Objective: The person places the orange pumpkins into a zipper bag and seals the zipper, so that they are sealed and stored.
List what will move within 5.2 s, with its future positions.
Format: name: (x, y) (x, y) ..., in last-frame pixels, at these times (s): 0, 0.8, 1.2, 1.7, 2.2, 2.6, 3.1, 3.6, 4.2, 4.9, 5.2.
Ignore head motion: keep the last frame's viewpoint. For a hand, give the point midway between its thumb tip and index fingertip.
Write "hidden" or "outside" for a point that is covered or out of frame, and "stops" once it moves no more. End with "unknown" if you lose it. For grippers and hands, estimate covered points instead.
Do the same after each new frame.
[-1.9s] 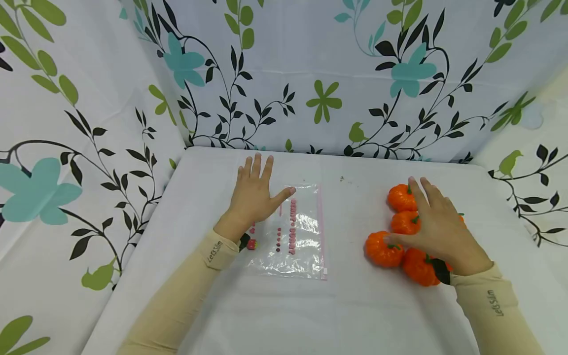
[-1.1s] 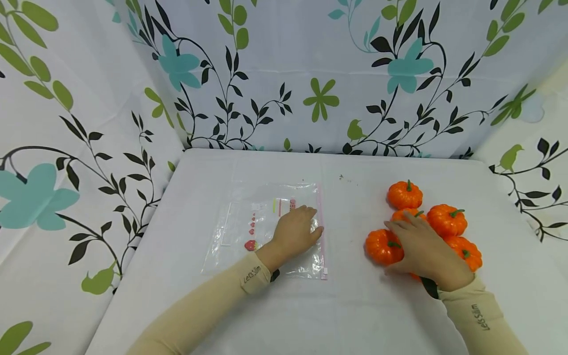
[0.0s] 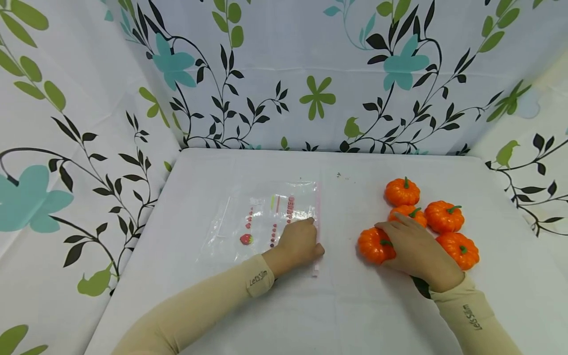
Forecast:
clear zipper bag with strawberry print: (263, 228) (266, 214) (268, 211) (266, 211) (271, 211) (272, 212) (272, 214) (270, 212) stops
small orange pumpkin: (376, 246) (354, 227) (332, 208) (319, 221) hidden hidden hidden (261, 220) stops
left hand: (308, 247) (297, 219) (301, 216) (301, 218) (308, 225) (310, 219) (313, 217) (309, 210) stops
right hand: (375, 245) (348, 226) (328, 210) (312, 221) (304, 229) (310, 221) unknown

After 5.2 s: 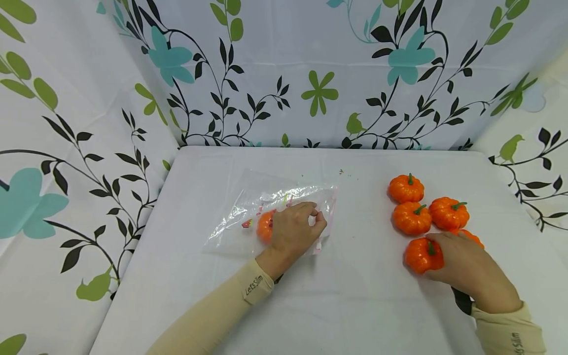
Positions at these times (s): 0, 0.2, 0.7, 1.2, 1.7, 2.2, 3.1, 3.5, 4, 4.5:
small orange pumpkin: (424, 255) (416, 254) (376, 235) (339, 223) (327, 221) (310, 224) (302, 224) (288, 225) (278, 225) (279, 223)
right hand: (417, 257) (408, 253) (369, 234) (333, 222) (319, 222) (308, 226) (319, 226) (320, 231) (313, 232) (344, 212)

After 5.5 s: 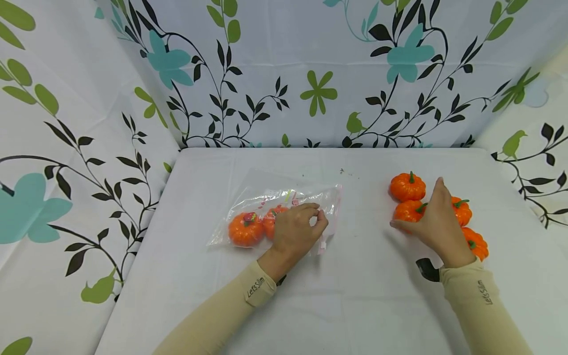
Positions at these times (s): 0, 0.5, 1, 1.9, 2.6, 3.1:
small orange pumpkin: (412, 216) (411, 215) (410, 216) (356, 210) (326, 209) (309, 201)
right hand: (409, 198) (411, 207) (408, 218) (354, 214) (323, 213) (316, 205)

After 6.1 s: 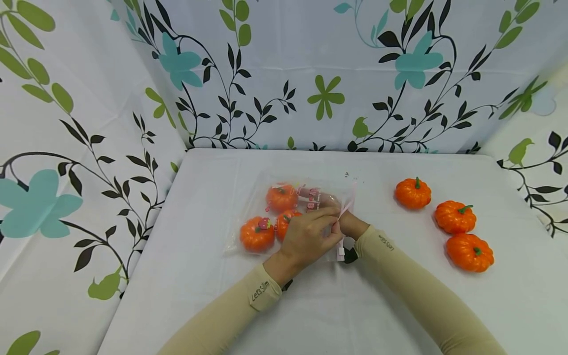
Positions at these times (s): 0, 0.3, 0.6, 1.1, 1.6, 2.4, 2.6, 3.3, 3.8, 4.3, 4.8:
small orange pumpkin: (413, 193) (413, 193) (413, 193) (413, 193) (413, 194) (396, 197) (374, 202) (345, 216) (325, 214) (316, 207) (317, 206)

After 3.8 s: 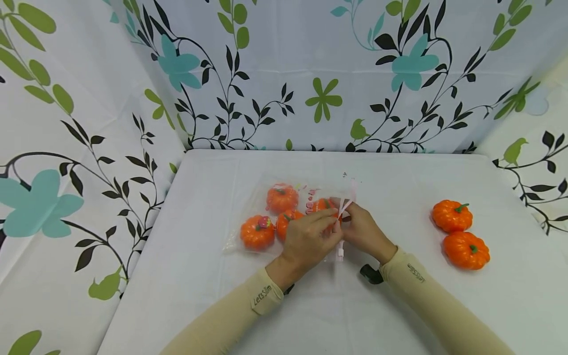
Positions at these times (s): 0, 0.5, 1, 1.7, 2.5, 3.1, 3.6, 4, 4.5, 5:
small orange pumpkin: (323, 212) (314, 206) (315, 205) (308, 200) (297, 196) stops
right hand: (325, 214) (319, 205) (329, 216) (321, 211) (319, 202) (371, 216) (457, 212) (465, 231) (467, 247) (460, 251)

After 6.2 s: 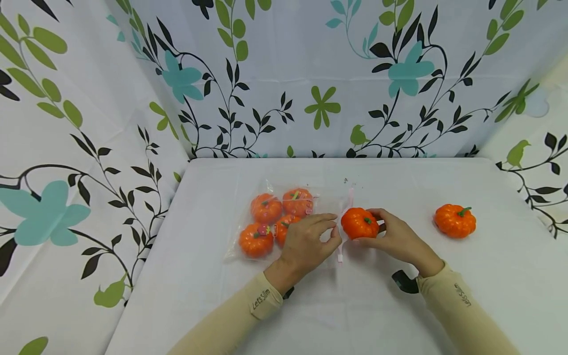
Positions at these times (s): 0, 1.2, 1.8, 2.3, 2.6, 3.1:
small orange pumpkin: (359, 224) (325, 212) (323, 211) (322, 210) stops
right hand: (356, 225) (326, 218) (337, 224) (331, 229) (332, 228) (376, 210)

